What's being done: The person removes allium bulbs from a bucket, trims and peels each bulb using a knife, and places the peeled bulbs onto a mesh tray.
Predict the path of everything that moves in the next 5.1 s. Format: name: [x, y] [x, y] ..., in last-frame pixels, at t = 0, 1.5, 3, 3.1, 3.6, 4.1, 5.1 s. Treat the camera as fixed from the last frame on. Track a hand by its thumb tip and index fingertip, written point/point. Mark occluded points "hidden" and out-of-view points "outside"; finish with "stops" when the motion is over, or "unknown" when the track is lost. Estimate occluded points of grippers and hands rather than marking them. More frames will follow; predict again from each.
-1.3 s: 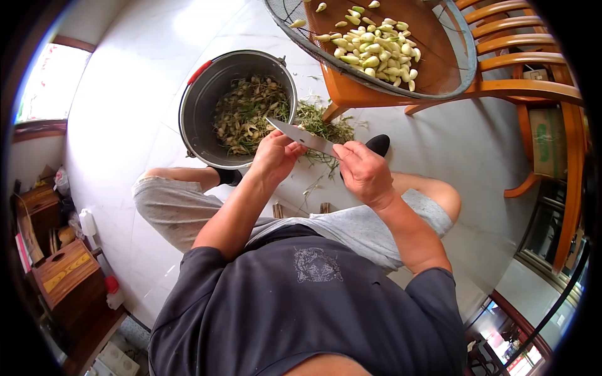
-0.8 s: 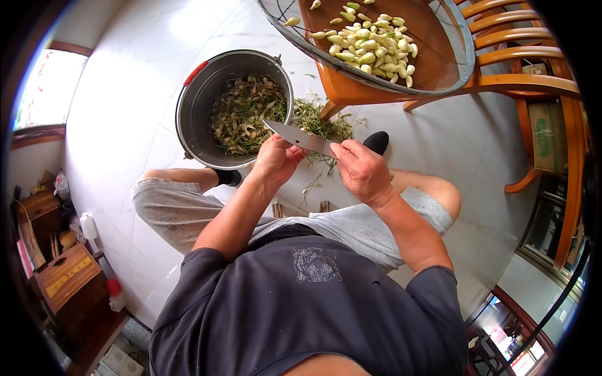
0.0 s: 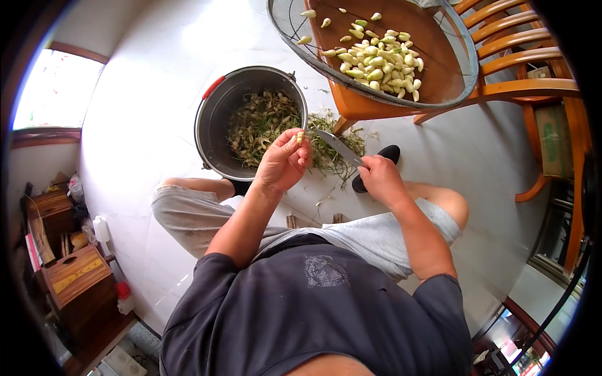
steel kitchen knife: [346, 152] [337, 144] [354, 148] [349, 145] [337, 145] [330, 152] [333, 158]
small pale allium bulb: hidden [275, 134] [300, 135] [298, 133] [309, 138] hidden hidden
left hand: [295, 139]/[300, 131] [278, 136]/[276, 130] [299, 139]/[304, 137] [298, 138]/[303, 135] [307, 139]/[309, 133] [307, 141]/[307, 139] [311, 146]/[315, 140]
right hand: [362, 167]/[365, 167] [356, 161]/[358, 160] [370, 166]/[372, 166] [366, 162]/[367, 162] [355, 165]/[352, 156] stops

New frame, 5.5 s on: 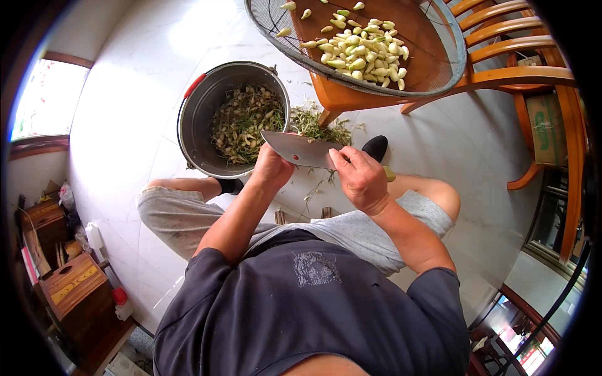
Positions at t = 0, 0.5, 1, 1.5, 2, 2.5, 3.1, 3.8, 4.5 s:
steel kitchen knife: [315, 154] [316, 153] [315, 153] [340, 139] [334, 141] [335, 138] [319, 132] [312, 131] [313, 142]
small pale allium bulb: hidden hidden hidden [297, 136] [297, 113] hidden hidden hidden hidden
left hand: [289, 138]/[293, 133] [293, 143]/[295, 136] [293, 145]/[293, 137] [291, 138]/[293, 132] [286, 110]/[298, 103] [317, 23]/[307, 37] [259, 127]/[258, 120] [255, 123]/[257, 122] [287, 133]/[289, 137]
right hand: [343, 165]/[332, 152] [342, 164]/[334, 151] [342, 165]/[336, 152] [355, 157]/[352, 148] [347, 156]/[345, 149] [352, 156]/[353, 154] [336, 150]/[335, 144] [332, 152]/[328, 142] [340, 159]/[333, 147]

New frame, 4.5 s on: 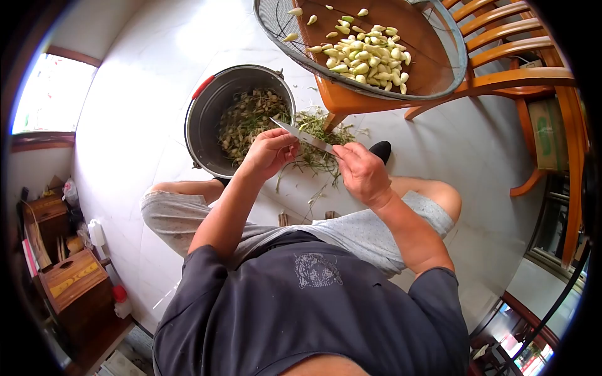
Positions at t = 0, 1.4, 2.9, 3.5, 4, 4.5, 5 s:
steel kitchen knife: [317, 143] [334, 135] [342, 137] [350, 138] [340, 136] [327, 133] [321, 132]
small pale allium bulb: hidden [299, 130] [302, 110] hidden hidden hidden hidden
left hand: [292, 134]/[294, 138] [295, 130]/[295, 126] [291, 110]/[300, 111] [309, 108]/[316, 110] [263, 133]/[259, 135] [251, 143]/[246, 143] [260, 127]/[260, 127]
right hand: [343, 160]/[336, 148] [348, 155]/[346, 144] [357, 155]/[358, 153] [364, 156]/[366, 155] [352, 152]/[353, 149] [343, 149]/[343, 145] [339, 151]/[336, 143]

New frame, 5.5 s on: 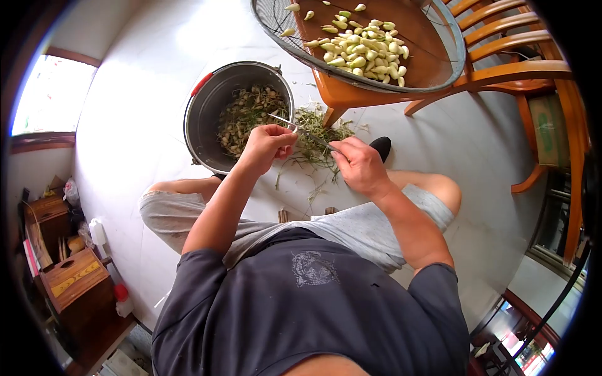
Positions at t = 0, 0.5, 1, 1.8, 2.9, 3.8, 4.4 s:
steel kitchen knife: [316, 138] [338, 140] [330, 127] [318, 139] hidden [329, 142] [322, 139]
left hand: [296, 136]/[292, 137] [290, 132]/[294, 132] [289, 123]/[291, 122] [296, 127]/[299, 122] [299, 131]/[305, 126] [310, 30]/[315, 30] [247, 143]/[244, 142]
right hand: [337, 155]/[333, 145] [356, 155]/[355, 151] [344, 147]/[341, 138] [342, 153]/[338, 142] unknown

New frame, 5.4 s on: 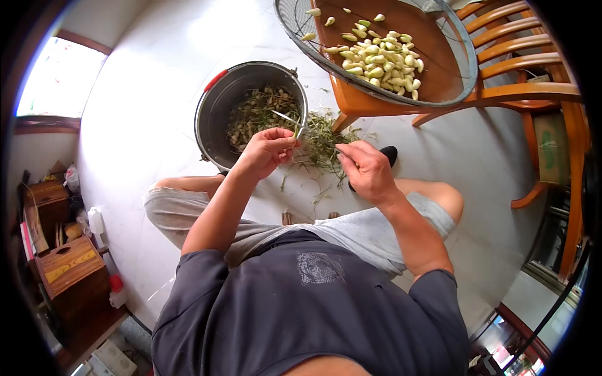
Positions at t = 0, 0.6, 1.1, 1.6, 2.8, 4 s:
steel kitchen knife: [320, 136] [331, 148] [348, 138] [337, 137] [347, 145] [333, 136]
small pale allium bulb: [298, 137] [304, 135] [308, 133] [314, 131] [346, 75] hidden
left hand: [292, 138]/[291, 136] [317, 145]/[317, 146] [305, 130]/[306, 127] [309, 131]/[309, 132] [342, 74]/[339, 78] [258, 123]/[252, 122]
right hand: [344, 157]/[340, 147] [353, 163]/[348, 152] [363, 157]/[362, 152] [354, 158]/[352, 148] [363, 161]/[362, 158] [353, 154]/[351, 149]

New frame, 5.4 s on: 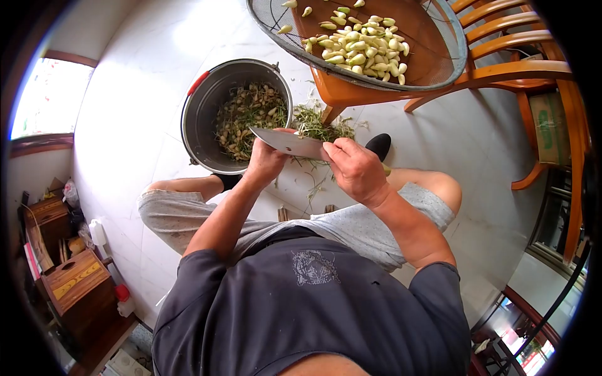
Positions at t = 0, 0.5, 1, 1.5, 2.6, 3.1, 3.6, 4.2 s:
steel kitchen knife: [305, 147] [310, 147] [330, 126] [318, 129] [331, 140] [330, 138] [316, 138] [310, 137]
left hand: [293, 143]/[296, 134] [297, 143]/[299, 135] [284, 128]/[287, 122] [285, 126]/[284, 124] [324, 50]/[322, 53] [241, 131]/[237, 134] [240, 132]/[234, 133] [226, 127]/[229, 127]
right hand: [329, 156]/[324, 143] [336, 155]/[332, 145] [345, 146]/[344, 140] [338, 150]/[335, 139] [348, 155]/[353, 157] [349, 154]/[351, 154] [337, 152]/[337, 151] [332, 153]/[331, 150]

